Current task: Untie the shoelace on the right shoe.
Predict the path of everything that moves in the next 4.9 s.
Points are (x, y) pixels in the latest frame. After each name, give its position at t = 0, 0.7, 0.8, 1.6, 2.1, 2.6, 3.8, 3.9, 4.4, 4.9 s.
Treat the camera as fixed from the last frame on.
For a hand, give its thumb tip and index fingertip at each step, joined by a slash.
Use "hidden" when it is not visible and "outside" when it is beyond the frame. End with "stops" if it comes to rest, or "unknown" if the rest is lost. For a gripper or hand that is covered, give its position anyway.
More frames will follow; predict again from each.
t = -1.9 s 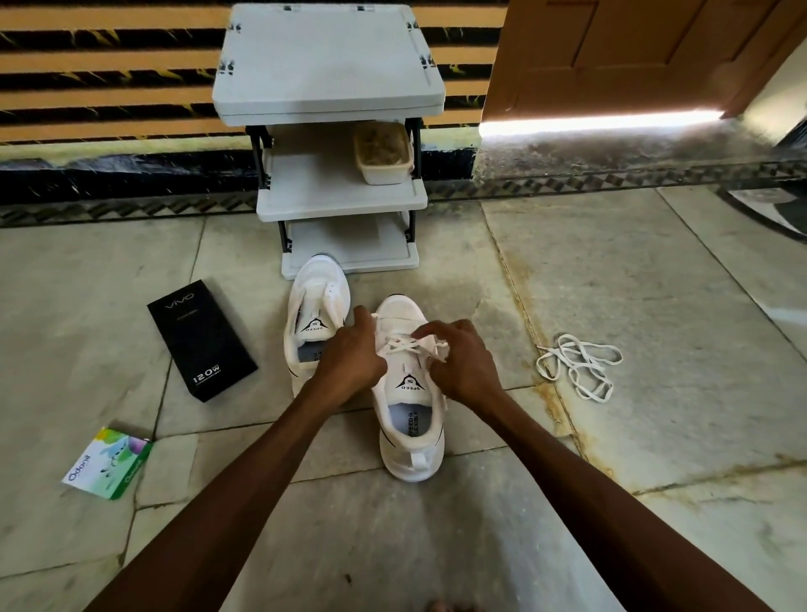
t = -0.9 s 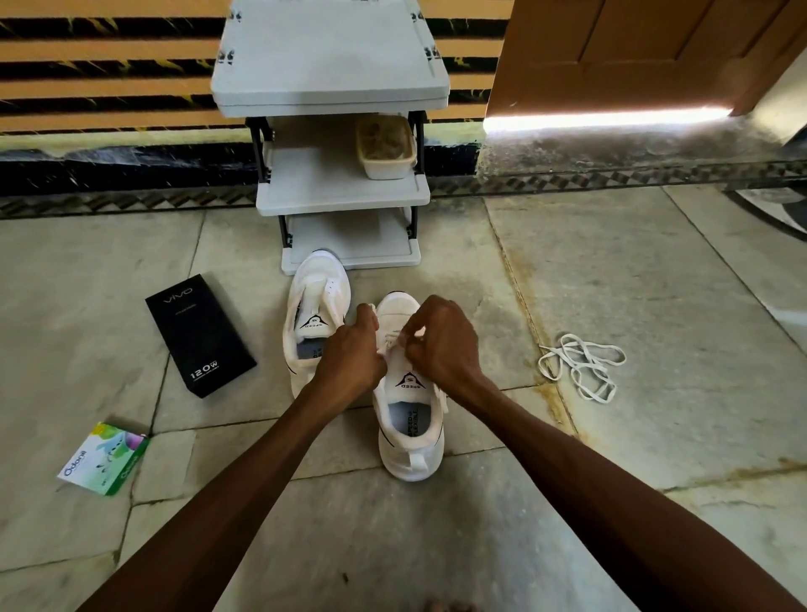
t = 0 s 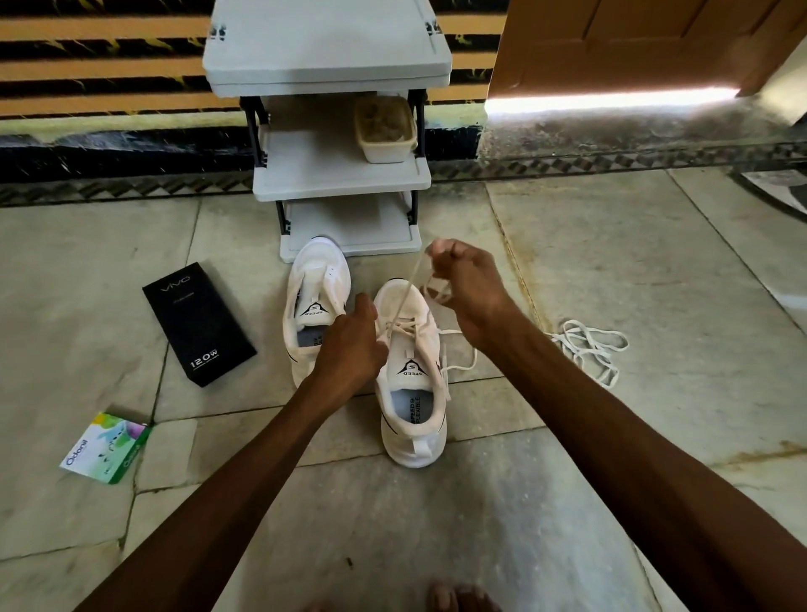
white shoelace: (414, 309) (408, 321) (428, 331) (421, 321) (410, 323) (428, 328) (383, 319) (378, 321) (408, 325) (418, 322)
left hand: (385, 341)/(374, 314) (386, 339)/(375, 310) (384, 339)/(379, 308) (409, 303)/(407, 313) (354, 272)/(377, 291) (423, 324)/(420, 317) (370, 261)/(367, 264) (360, 246)/(371, 254) (408, 350)/(389, 297) (387, 348)/(381, 305)
right hand: (431, 250)/(423, 257) (411, 290)/(419, 296) (434, 268)/(439, 275) (441, 358)/(434, 358) (442, 359)/(432, 358) (436, 357)/(428, 356) (442, 362)/(430, 362) (443, 361)/(429, 362) (413, 340)/(417, 317) (429, 338)/(435, 330)

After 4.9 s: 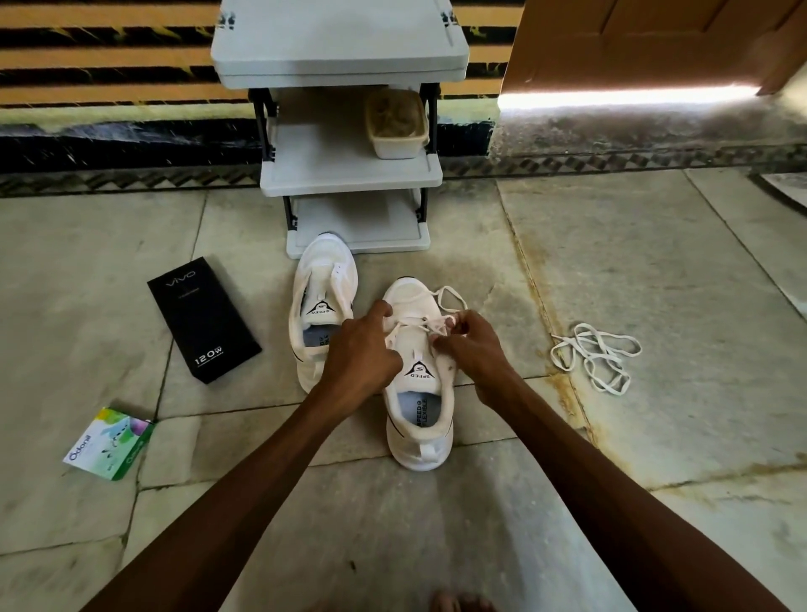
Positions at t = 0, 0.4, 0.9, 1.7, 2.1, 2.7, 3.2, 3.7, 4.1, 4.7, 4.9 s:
white shoelace: (426, 323) (404, 329) (441, 308) (431, 302) (411, 315) (412, 321) (455, 305) (438, 322) (439, 323) (436, 325) (432, 321)
left hand: (394, 349)/(389, 305) (401, 350)/(391, 307) (394, 352)/(390, 315) (397, 351)/(389, 310) (394, 351)/(386, 311) (394, 352)/(389, 312) (409, 349)/(419, 318) (417, 315)/(410, 309) (419, 313)/(419, 316) (417, 325)/(411, 313) (414, 312)/(416, 308)
right hand: (438, 340)/(444, 332) (409, 323)/(408, 318) (464, 282)/(465, 274) (457, 282)/(453, 279) (424, 300)/(422, 299) (417, 305)/(424, 312) (432, 352)/(438, 351) (451, 358)/(443, 356) stops

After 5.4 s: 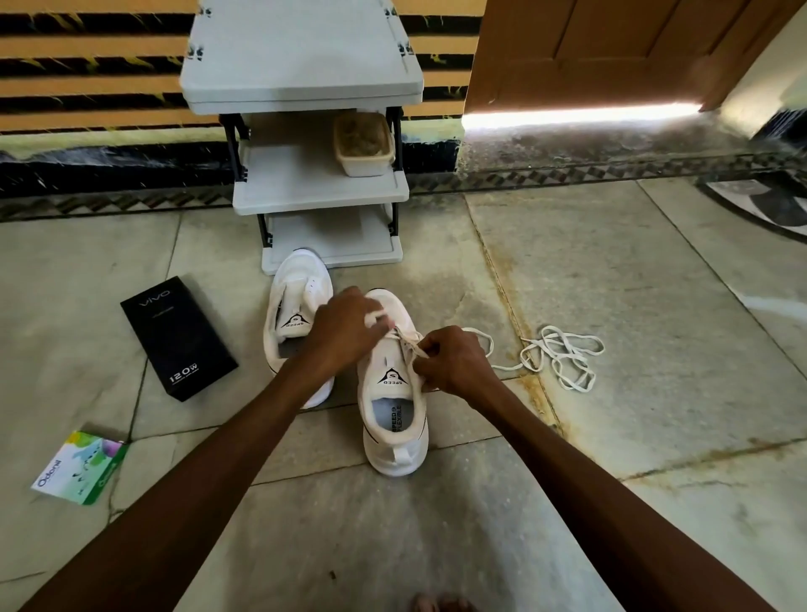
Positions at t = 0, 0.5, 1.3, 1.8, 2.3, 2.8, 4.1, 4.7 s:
white shoelace: (398, 332) (378, 318) (392, 335) (378, 333) (373, 343) (379, 335) (380, 324) (376, 340)
left hand: (389, 318)/(382, 310) (355, 300)/(366, 298) (367, 315)/(376, 312) (340, 342)/(356, 311) (362, 360)/(349, 366) (356, 360)/(346, 367) (366, 355)/(360, 356) (367, 354)/(360, 358)
right hand: (421, 367)/(417, 365) (422, 366)/(415, 364) (417, 369)/(413, 367) (398, 360)/(399, 332) (392, 353)/(380, 347) (383, 349)/(387, 329) (395, 320)/(386, 318) (378, 339)/(382, 336)

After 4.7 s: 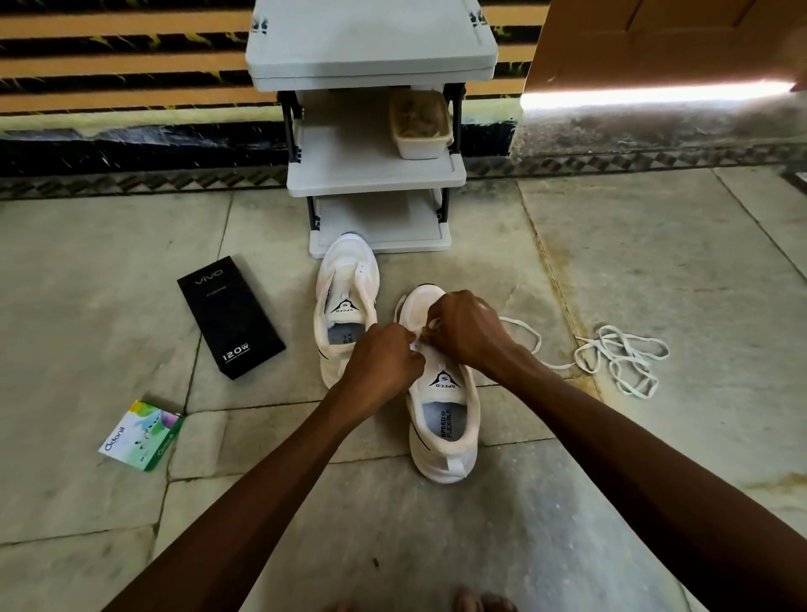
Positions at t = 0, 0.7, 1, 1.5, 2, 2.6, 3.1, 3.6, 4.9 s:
white shoelace: (425, 331) (462, 327) (427, 330) (436, 304) (438, 318) (449, 322) (478, 329) (474, 302) (464, 320)
left hand: (418, 346)/(410, 349) (414, 352)/(405, 356) (412, 354)/(403, 366) (412, 345)/(404, 351) (412, 342)/(400, 314) (410, 345)/(403, 330) (416, 345)/(420, 305) (424, 347)/(423, 301) (423, 346)/(422, 308)
right hand: (429, 331)/(432, 327) (440, 279)/(435, 289) (432, 319)/(432, 314) (440, 290)/(435, 297) (460, 321)/(446, 319) (462, 323)/(457, 318) (489, 277)/(478, 267) (461, 326)/(452, 329) (459, 270)/(456, 288)

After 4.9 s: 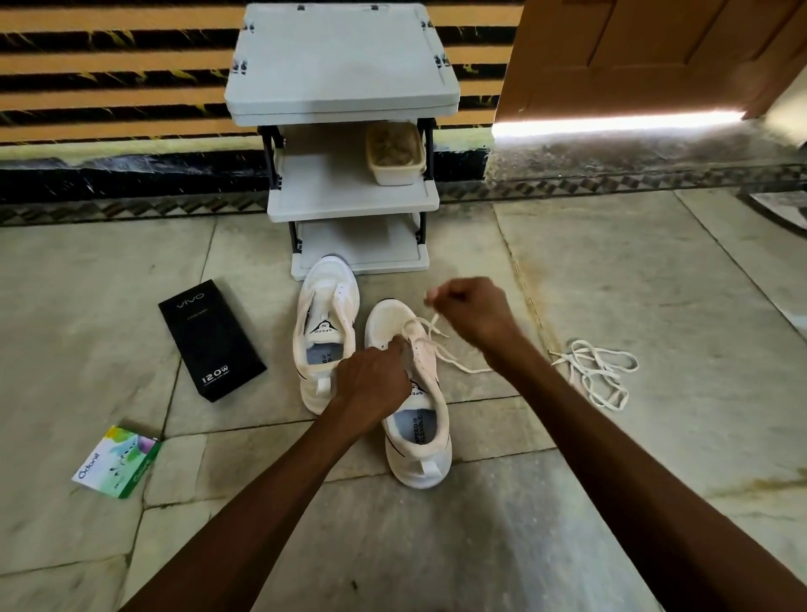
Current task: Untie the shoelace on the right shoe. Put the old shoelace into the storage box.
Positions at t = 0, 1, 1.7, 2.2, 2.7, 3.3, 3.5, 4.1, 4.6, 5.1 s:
white sneaker: (415, 394) (413, 394) (416, 397) (413, 404) (413, 404) (401, 381) (400, 353) (396, 326) (397, 324) (402, 344)
white sneaker: (325, 331) (325, 331) (325, 331) (325, 331) (325, 331) (328, 333) (332, 333) (341, 330) (341, 326) (343, 348)
white shoelace: (441, 338) (453, 326) (455, 361) (592, 371) stops
left hand: (400, 364)/(399, 327) (402, 364)/(398, 335) (413, 349)/(410, 338) (473, 347)/(475, 338) (452, 343)/(461, 340) (347, 325)/(321, 298) (350, 326)/(327, 300) (361, 321)/(328, 294) (363, 313)/(325, 284) (360, 208)/(363, 198)
right hand: (431, 290)/(429, 307) (445, 300)/(442, 315) (450, 377)/(445, 362) (564, 347)/(566, 355) (515, 355)/(516, 335) (404, 459)/(392, 364) (401, 421)/(391, 333) (401, 384)/(403, 290) (408, 391)/(399, 289) (413, 158)/(418, 189)

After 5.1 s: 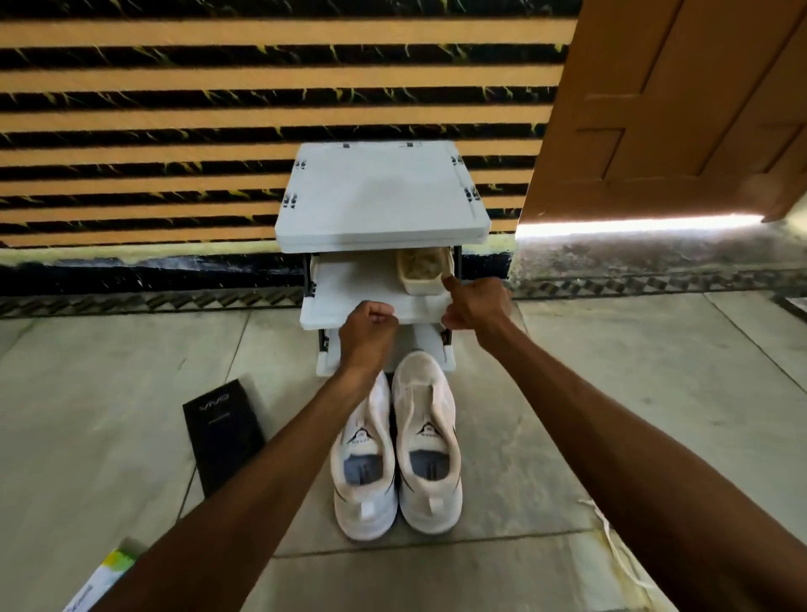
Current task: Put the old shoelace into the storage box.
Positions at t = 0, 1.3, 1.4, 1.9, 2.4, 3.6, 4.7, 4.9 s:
white shoelace: (620, 549) (620, 549) (620, 549) (620, 549) (620, 549) (620, 549) (620, 549) (666, 550)
white shoelace: (620, 549) (620, 549) (620, 549) (620, 549) (620, 549) (620, 549) (620, 549) (691, 560)
small white plastic box: (424, 278) (456, 374) (448, 390) (454, 402) (418, 386) (477, 438) (483, 436) (497, 441)
translucent yellowish lid: (424, 264) (458, 371) (451, 387) (460, 398) (504, 438) (521, 549) stops
bundle of off-white shoelaces: hidden (457, 385) (449, 398) (455, 404) (421, 386) (483, 451) (560, 441) (560, 441)
left hand: (390, 321)/(394, 311) (416, 326)/(457, 364) (427, 341)/(469, 384) (434, 368)/(461, 382) (393, 373)/(426, 374) (475, 418)/(501, 428) (478, 412)/(478, 406) (492, 418)/(492, 413)
right hand: (443, 274)/(447, 302) (481, 345)/(479, 317) (475, 360)/(469, 331) (482, 387)/(509, 377) (542, 431)/(562, 429) (477, 480)/(476, 429) (578, 466)/(587, 412) (615, 555)/(604, 470)

